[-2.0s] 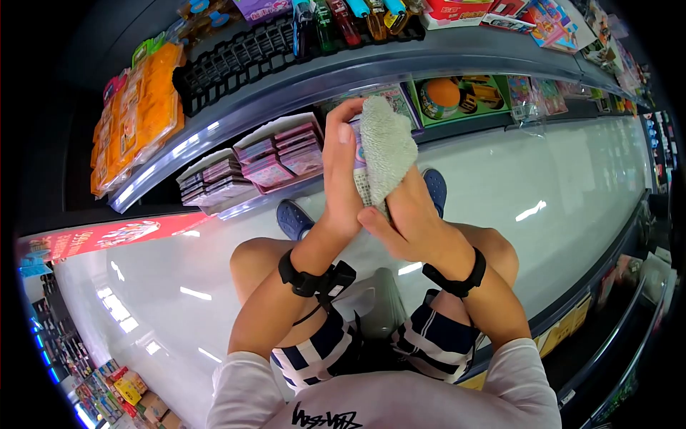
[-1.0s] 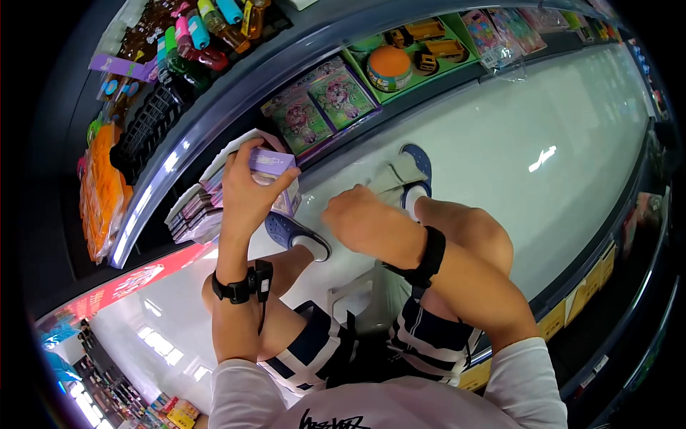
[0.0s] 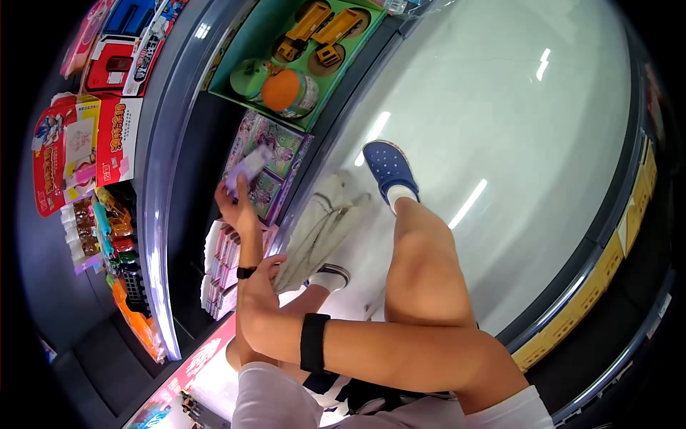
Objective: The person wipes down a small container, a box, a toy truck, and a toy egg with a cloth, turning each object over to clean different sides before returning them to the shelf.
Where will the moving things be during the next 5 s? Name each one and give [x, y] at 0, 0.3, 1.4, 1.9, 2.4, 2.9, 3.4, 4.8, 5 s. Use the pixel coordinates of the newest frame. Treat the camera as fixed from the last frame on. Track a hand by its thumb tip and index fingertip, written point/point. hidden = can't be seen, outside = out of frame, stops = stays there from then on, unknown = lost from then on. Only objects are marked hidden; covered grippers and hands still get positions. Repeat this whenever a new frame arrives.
grey cleaning cloth: [319, 227] [327, 234] [217, 237] [292, 292] [198, 269] [242, 320] [216, 310] [219, 317] [171, 307]
small purple box: [248, 169] [264, 152] stops
left hand: [241, 177]/[234, 180] [303, 207]/[306, 206] [246, 280]/[242, 275] [242, 278]/[236, 272] [238, 270]/[231, 260] [242, 269]/[234, 257] [210, 283]/[239, 272] [163, 355]/[158, 330] [153, 334]/[134, 287]
right hand: [269, 307]/[269, 300] [268, 305]/[268, 297] [202, 210]/[191, 199] [263, 261]/[276, 250] [175, 249]/[185, 243] [221, 297]/[229, 294] [175, 307]/[179, 301] [230, 268]/[224, 260] [166, 280]/[162, 265]

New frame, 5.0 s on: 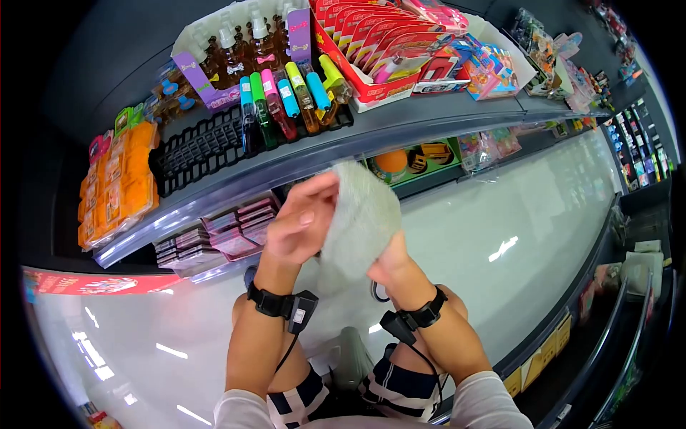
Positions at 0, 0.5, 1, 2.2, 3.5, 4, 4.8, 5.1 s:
grey cleaning cloth: [360, 220] [360, 211] [387, 203] [405, 231] [444, 334] hidden hidden hidden
grey plastic stool: [345, 356] [345, 356] [345, 356] hidden hidden [389, 312] [407, 318] [436, 304]
left hand: [309, 220]/[348, 172] [410, 243]/[423, 202] [386, 206]/[395, 187] [416, 228]/[405, 229] [316, 352]/[321, 352] [356, 342]/[361, 343] [381, 340]/[384, 342] [404, 329]/[407, 330]
right hand: [368, 200]/[339, 184] [394, 201]/[370, 188] [384, 208]/[362, 195] [395, 234]/[375, 227] [427, 359]/[424, 364] [478, 357]/[483, 360] [481, 353]/[480, 355] [507, 319]/[507, 323]

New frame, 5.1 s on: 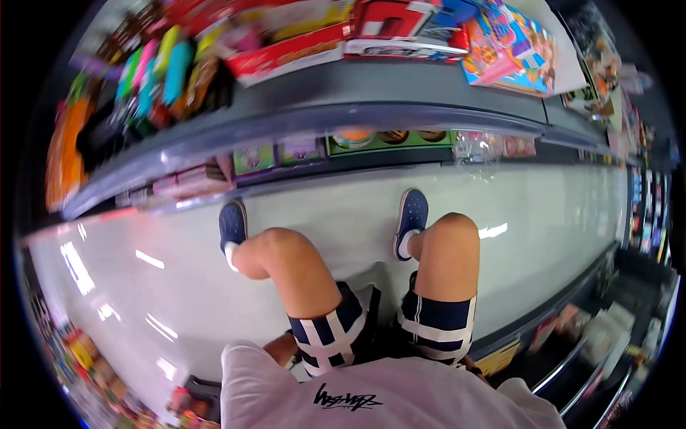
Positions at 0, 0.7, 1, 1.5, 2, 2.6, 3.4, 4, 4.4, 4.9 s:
grey cleaning cloth: hidden [546, 331] [575, 282] [528, 250] [522, 231] [501, 212] [469, 200] [504, 223] [500, 207] [486, 189]
yellow toy dump truck: [424, 128] [424, 128] [424, 128] [424, 128] [429, 124] [450, 192] [450, 180] [477, 213] [474, 208] [495, 189]
grey plastic stool: [372, 290] [383, 301] stops
left hand: [326, 307]/[330, 308] [257, 317]/[262, 306] [549, 349]/[554, 327] [408, 152]/[405, 143] [420, 123]/[411, 114] [443, 170]/[435, 179] [467, 178]/[446, 169] [498, 203]/[484, 161] [495, 189]/[475, 141] [503, 196]/[503, 159]
right hand: [442, 332]/[443, 334] [566, 362]/[572, 334] [586, 313]/[605, 290] [489, 235]/[511, 182] [495, 244]/[507, 199] [469, 228]/[487, 201] [448, 206]/[467, 179] [514, 172]/[484, 170] [505, 172]/[487, 156] [470, 166]/[468, 140]

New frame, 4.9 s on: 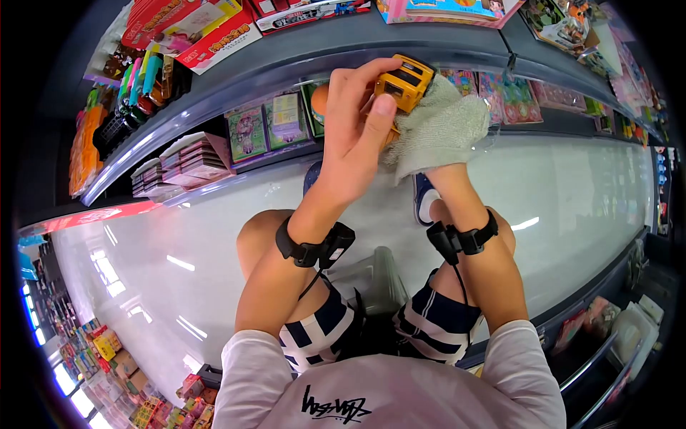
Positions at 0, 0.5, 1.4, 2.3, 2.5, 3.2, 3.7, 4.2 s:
grey cleaning cloth: [439, 129] [439, 137] [460, 119] [450, 110] [445, 122] [425, 149] [415, 143] [445, 127]
yellow toy dump truck: [400, 99] [389, 133] [403, 125] [384, 123] [368, 108] [377, 118] [366, 158] [376, 111]
left hand: [394, 96]/[395, 63] [397, 91]/[401, 59] [388, 78]/[388, 44] [383, 81]/[378, 53] [382, 86]/[353, 50] [379, 87]/[375, 61] [387, 102]/[381, 95] [369, 84]/[349, 81]
right hand: [408, 103]/[408, 80] [425, 106]/[410, 89] [469, 88]/[443, 77] [446, 79]/[424, 69] [412, 94]/[407, 71] [386, 113]/[391, 69] [378, 121]/[378, 87] [396, 112]/[401, 78]

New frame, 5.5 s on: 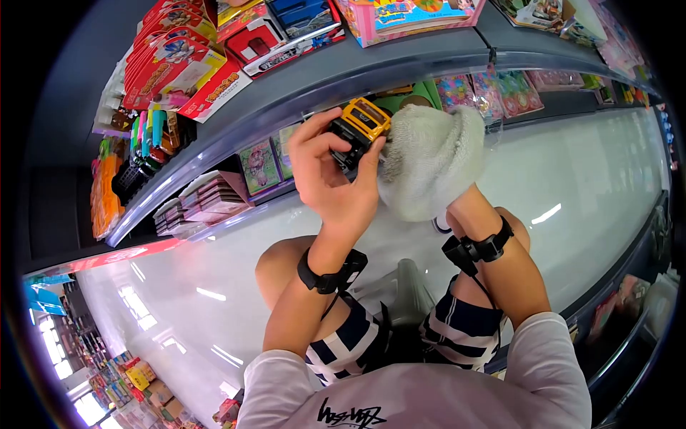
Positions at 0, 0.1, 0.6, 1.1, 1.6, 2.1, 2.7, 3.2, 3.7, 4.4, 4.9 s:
grey cleaning cloth: [431, 159] [431, 154] [435, 154] [435, 146] [443, 155] [443, 159] [438, 156] [443, 158] [451, 159] [436, 149] [435, 157]
yellow toy dump truck: [359, 132] [362, 131] [373, 132] [363, 145] [386, 136] [390, 143] [382, 139] [388, 137] [392, 144] [368, 135] [381, 156]
left hand: [381, 138]/[347, 136] [384, 141]/[353, 146] [379, 153]/[382, 160] [369, 129]/[327, 129] [395, 137]/[364, 128] [401, 148]/[371, 141] [393, 142]/[365, 137] [397, 148]/[364, 140] [406, 157]/[369, 151] [382, 139]/[344, 101] [391, 167]/[390, 126]
right hand: [395, 145]/[392, 122] [396, 147]/[393, 120] [408, 136]/[390, 131] [415, 132]/[409, 116] [405, 146]/[400, 115] [396, 145]/[390, 116] [392, 141]/[386, 113] [399, 148]/[394, 112] [405, 155]/[405, 109] [389, 148]/[395, 103] [395, 164]/[388, 119]

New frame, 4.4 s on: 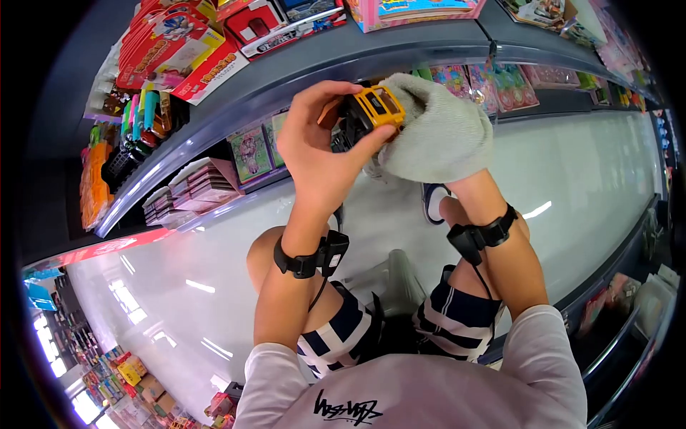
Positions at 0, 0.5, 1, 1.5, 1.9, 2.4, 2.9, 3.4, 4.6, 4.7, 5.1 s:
grey cleaning cloth: [437, 134] [434, 143] [450, 131] [424, 138] [420, 139] [424, 143] [433, 133] [415, 146] [402, 156] [408, 155] [419, 160]
yellow toy dump truck: [370, 116] [381, 138] [369, 112] [359, 120] [363, 120] [374, 128] [363, 101] [367, 125] [350, 115] stops
left hand: [384, 121]/[346, 80] [391, 151]/[392, 108] [373, 131]/[360, 87] [359, 132]/[360, 93] [360, 132]/[372, 98] [366, 135]/[383, 111] [367, 115]/[350, 84] [388, 124]/[367, 82] [299, 71]/[334, 56] [334, 80]/[346, 64] [350, 87]/[333, 80]
right hand: [389, 132]/[397, 86] [393, 149]/[388, 104] [404, 123]/[394, 88] [387, 147]/[385, 97] [380, 157]/[381, 120] [398, 141]/[398, 125] [403, 135]/[405, 96] [372, 158]/[375, 103] [375, 161]/[360, 120] [385, 164]/[373, 127] [380, 164]/[370, 135]

